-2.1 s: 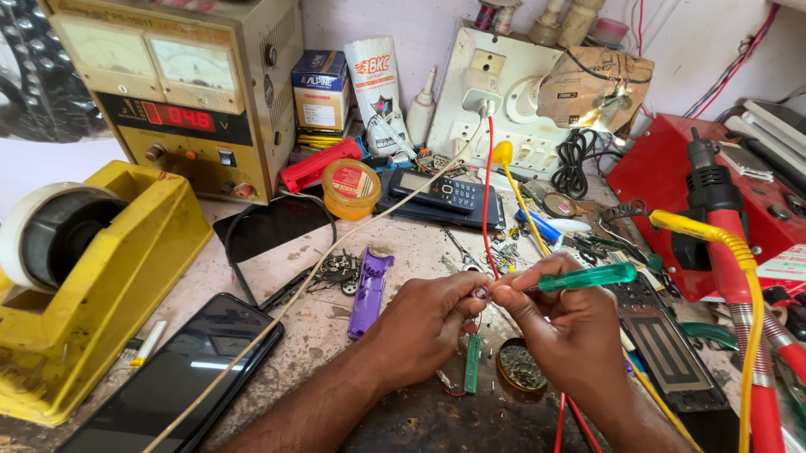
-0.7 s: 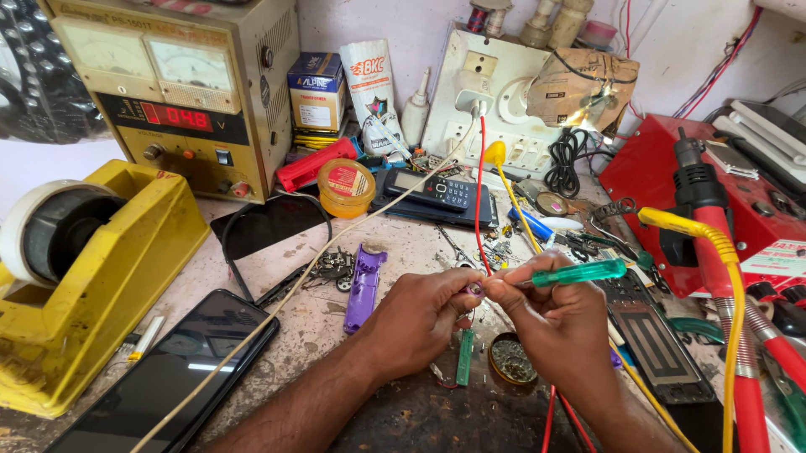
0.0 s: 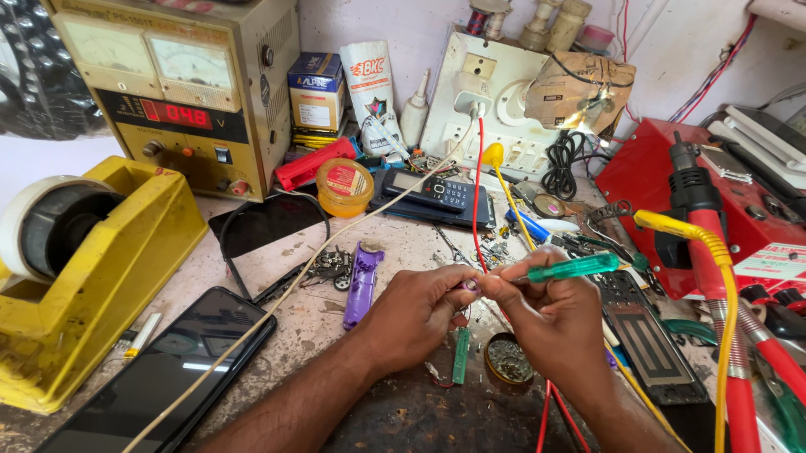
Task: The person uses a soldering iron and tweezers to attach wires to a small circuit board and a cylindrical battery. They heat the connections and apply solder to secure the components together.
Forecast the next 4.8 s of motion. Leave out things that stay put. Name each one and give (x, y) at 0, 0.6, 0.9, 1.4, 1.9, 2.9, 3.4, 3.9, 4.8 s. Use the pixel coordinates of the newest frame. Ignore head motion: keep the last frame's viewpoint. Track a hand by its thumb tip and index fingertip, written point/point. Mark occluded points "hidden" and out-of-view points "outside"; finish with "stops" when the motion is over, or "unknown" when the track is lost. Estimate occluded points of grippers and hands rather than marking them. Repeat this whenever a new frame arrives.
green-handled screwdriver: (565, 269) (564, 268) (571, 247) (579, 281) stops
yellow soldering iron: (657, 221) (657, 221) (657, 221) (657, 221) (701, 230) (710, 288) (691, 341) (680, 331) (633, 324)
small coil of solder wire: hidden hidden hidden (485, 279) (485, 279) (506, 250) (559, 326) hidden hidden
round metal flux tin: (509, 360) (509, 360) (509, 360) (509, 360) (509, 360) (509, 360) (509, 360) (525, 353) (555, 341)
left hand: (470, 295)/(482, 288) (468, 286)/(480, 281) (472, 293)/(478, 275) (470, 290)/(466, 264) (439, 247)/(447, 245) (520, 257)/(517, 242) (577, 358)/(563, 326) (554, 356)/(556, 339) (537, 352)/(525, 345)
right hand: (491, 283)/(507, 280) (493, 273)/(502, 270) (567, 299)/(589, 266) (623, 263)/(669, 253) (677, 220)/(690, 218) (637, 278)/(663, 257) (597, 368)/(658, 337) (593, 347)/(641, 324) (539, 372)/(603, 321)

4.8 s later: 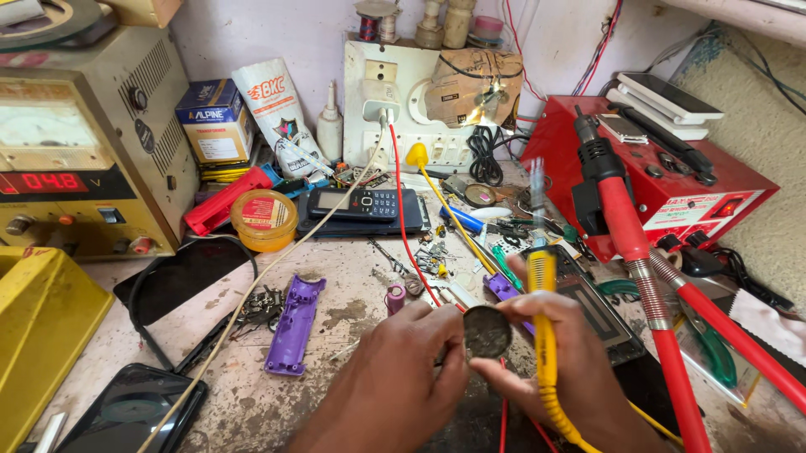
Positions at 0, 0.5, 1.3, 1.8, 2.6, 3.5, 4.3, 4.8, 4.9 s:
yellow soldering iron: (543, 302) (550, 311) (529, 300) (627, 311) (543, 183) (526, 189) stops
pink cylindrical battery: (395, 301) (395, 301) (395, 301) (395, 301) (385, 287) (386, 290) (385, 290) (381, 300) (382, 300)
round metal flux tin: (485, 332) (484, 327) (476, 332) (464, 352) stops
left hand: (460, 353)/(449, 348) (457, 347)/(441, 334) (433, 304)/(421, 300) (372, 292)/(361, 291) (380, 287)/(369, 290) (380, 293)/(365, 293) (381, 295)/(366, 295) (367, 282)/(356, 286) (376, 288)/(357, 288)
right hand: (476, 366)/(520, 304) (485, 368)/(520, 338) (467, 368)/(509, 319) (585, 302)/(587, 269) (531, 182)/(512, 192) (504, 192)/(490, 200) (499, 196)/(487, 210) (492, 204)/(483, 208) (492, 199)/(484, 209)

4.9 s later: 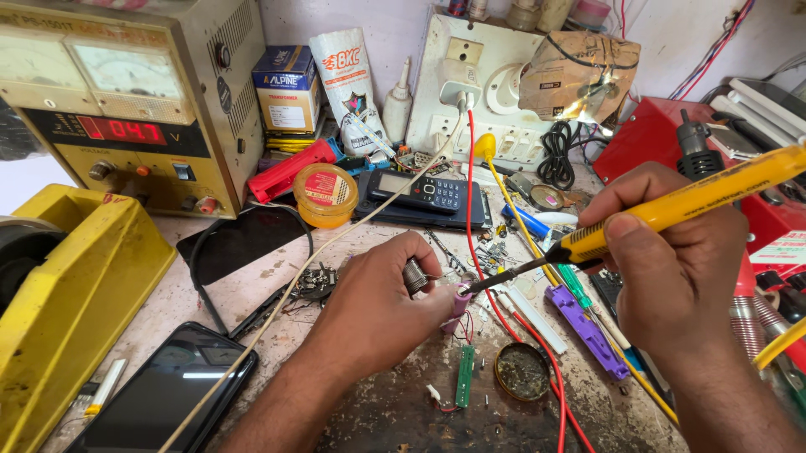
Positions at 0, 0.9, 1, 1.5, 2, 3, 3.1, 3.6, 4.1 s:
yellow soldering iron: (655, 216) (657, 233) (654, 233) (644, 247) (650, 241) (647, 245) (645, 245) (650, 241) (646, 254)
small coil of solder wire: (414, 277) (418, 291) stops
left hand: (448, 293)/(426, 289) (454, 316)/(448, 297) (458, 316)/(448, 295) (455, 315)/(448, 294) (457, 317)/(447, 296) (457, 316)/(444, 294) (455, 314)/(447, 297) (456, 315)/(444, 295) (457, 316)/(444, 291)
right hand: (616, 219)/(594, 227) (640, 239)/(612, 237) (634, 241)/(608, 240) (627, 263)/(599, 240) (627, 235)/(606, 231) (626, 244)/(605, 236) (624, 248)/(602, 239) (639, 247)/(609, 238) (631, 264)/(608, 251)

